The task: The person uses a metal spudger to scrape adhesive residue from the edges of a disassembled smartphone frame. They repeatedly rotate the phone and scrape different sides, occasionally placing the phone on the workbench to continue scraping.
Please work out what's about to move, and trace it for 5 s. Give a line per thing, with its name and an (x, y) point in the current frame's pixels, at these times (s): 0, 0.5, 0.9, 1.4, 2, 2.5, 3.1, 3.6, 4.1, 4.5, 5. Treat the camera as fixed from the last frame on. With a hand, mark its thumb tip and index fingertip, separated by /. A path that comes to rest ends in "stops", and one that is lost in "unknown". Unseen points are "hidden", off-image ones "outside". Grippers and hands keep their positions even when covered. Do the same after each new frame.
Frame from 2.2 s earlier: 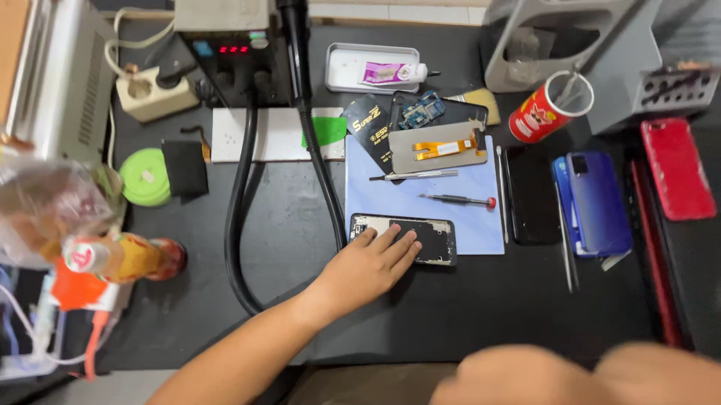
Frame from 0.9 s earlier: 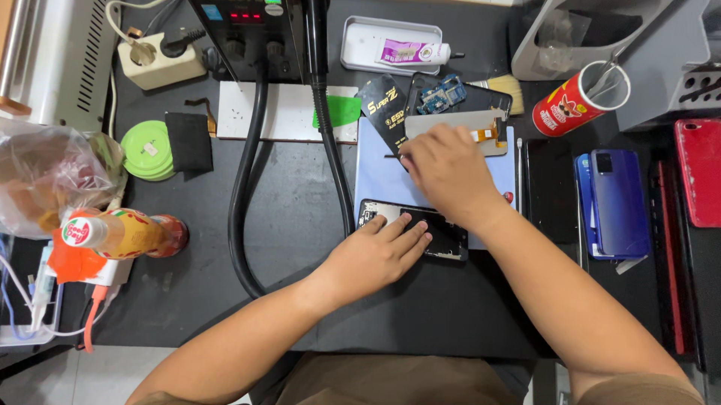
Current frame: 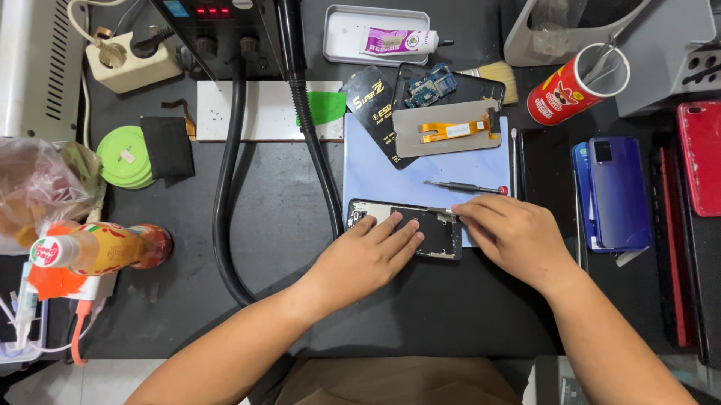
silver metal spudger: (456, 211) (453, 212) (438, 209) (452, 211) (442, 209) (460, 210) (468, 210) (467, 211) (455, 204) (447, 196) (447, 192)
right hand: (465, 221)/(459, 210) (456, 222)/(449, 210) (446, 218)/(440, 209) (452, 216)/(447, 210) (446, 216)/(443, 208) (458, 214)/(453, 208) (472, 218)/(468, 209) (468, 215)/(464, 209) (440, 211)/(443, 196) (420, 203)/(441, 192) (422, 205)/(443, 194)

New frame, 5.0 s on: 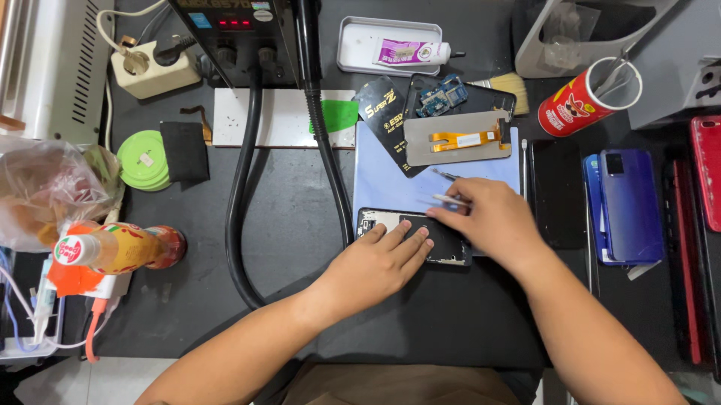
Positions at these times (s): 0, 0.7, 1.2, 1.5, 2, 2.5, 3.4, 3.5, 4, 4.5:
silver metal spudger: (456, 201) (445, 210) (459, 220) (459, 220) (453, 218) (404, 214) (400, 215) (400, 215) (397, 213) (394, 213)
right hand: (431, 213)/(452, 203) (434, 219)/(433, 199) (463, 228)/(454, 215) (464, 228)/(456, 217) (459, 231)/(449, 219) (411, 222)/(398, 210) (401, 221)/(392, 212) stops

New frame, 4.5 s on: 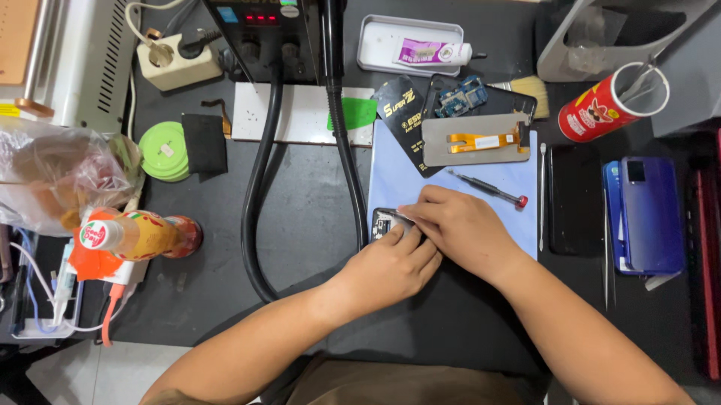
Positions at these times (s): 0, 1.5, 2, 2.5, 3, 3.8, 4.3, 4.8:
silver metal spudger: (410, 214) (414, 215) (407, 214) (418, 200) (385, 202) (386, 203) (385, 203) (453, 177)
right hand: (415, 222)/(404, 213) (415, 218)/(408, 211) (406, 216)/(398, 212) (401, 218)/(403, 200) (376, 211)/(382, 202) (380, 211)/(380, 202) (383, 209)/(382, 201) (453, 184)/(450, 176)

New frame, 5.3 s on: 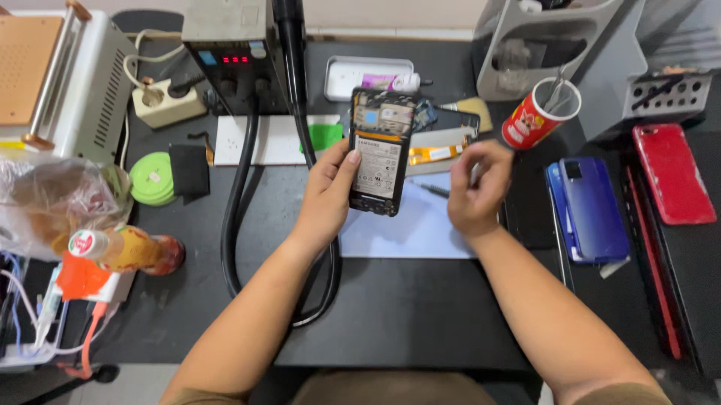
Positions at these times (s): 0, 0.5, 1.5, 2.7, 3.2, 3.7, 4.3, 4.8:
black disassembled smartphone frame: (379, 152) (353, 172) (366, 189) (380, 203) stops
silver metal spudger: (475, 174) (444, 179) (464, 173) (465, 169) (456, 172) (465, 174) (467, 176) (463, 172)
left hand: (357, 153)/(371, 140) (335, 155)/(377, 150) (337, 160)/(402, 171) (379, 183)/(410, 201) (377, 178)/(409, 193) (373, 172)/(412, 190) (368, 170)/(413, 192) (375, 179)/(413, 196)
right hand: (454, 161)/(473, 154) (427, 180)/(434, 174) (450, 160)/(454, 139) (423, 170)/(454, 165) (419, 165)/(445, 168) (424, 162)/(453, 171) (436, 163)/(456, 173) (425, 168)/(451, 168)

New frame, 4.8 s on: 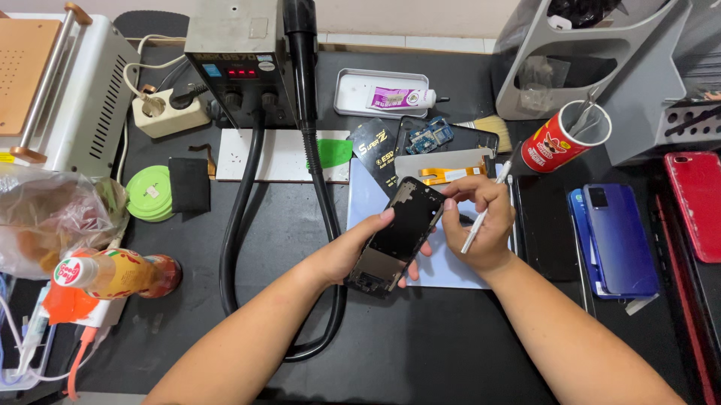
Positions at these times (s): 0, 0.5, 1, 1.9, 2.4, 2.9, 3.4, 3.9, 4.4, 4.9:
black disassembled smartphone frame: (397, 237) (385, 224) (373, 224) (389, 233) (392, 241) (392, 241) (390, 239) stops
silver metal spudger: (488, 205) (482, 208) (483, 218) (484, 229) (471, 241) (462, 241) (465, 241) (464, 240) (464, 241) (466, 246)
left hand: (391, 209)/(431, 226) (360, 189)/(418, 202) (340, 177)/(413, 180) (364, 185)/(425, 199) (372, 194)/(429, 209) (373, 195)/(426, 215) (372, 193)/(427, 208) (367, 190)/(426, 206) (366, 188)/(423, 211) (364, 187)/(430, 211)
right hand: (445, 197)/(475, 200) (475, 218)/(476, 189) (455, 198)/(454, 186) (447, 203)/(458, 199) (437, 212)/(447, 210) (431, 216)/(440, 211) (431, 216)/(440, 212) (431, 218)/(437, 213) (431, 217)/(434, 214) (430, 222)/(438, 218)

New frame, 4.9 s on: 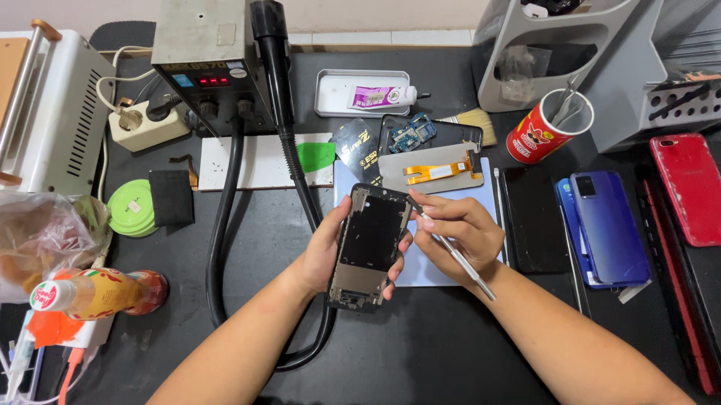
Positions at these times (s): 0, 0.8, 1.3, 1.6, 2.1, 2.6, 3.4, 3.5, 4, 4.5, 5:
left hand: (347, 194)/(414, 216) (347, 200)/(417, 223) (350, 199)/(410, 219) (352, 199)/(410, 221) (349, 200)/(409, 223) (351, 199)/(410, 222) (349, 201)/(410, 224) (350, 200)/(408, 221) (349, 201)/(408, 223) (349, 203)/(408, 221) (350, 200)/(408, 229)

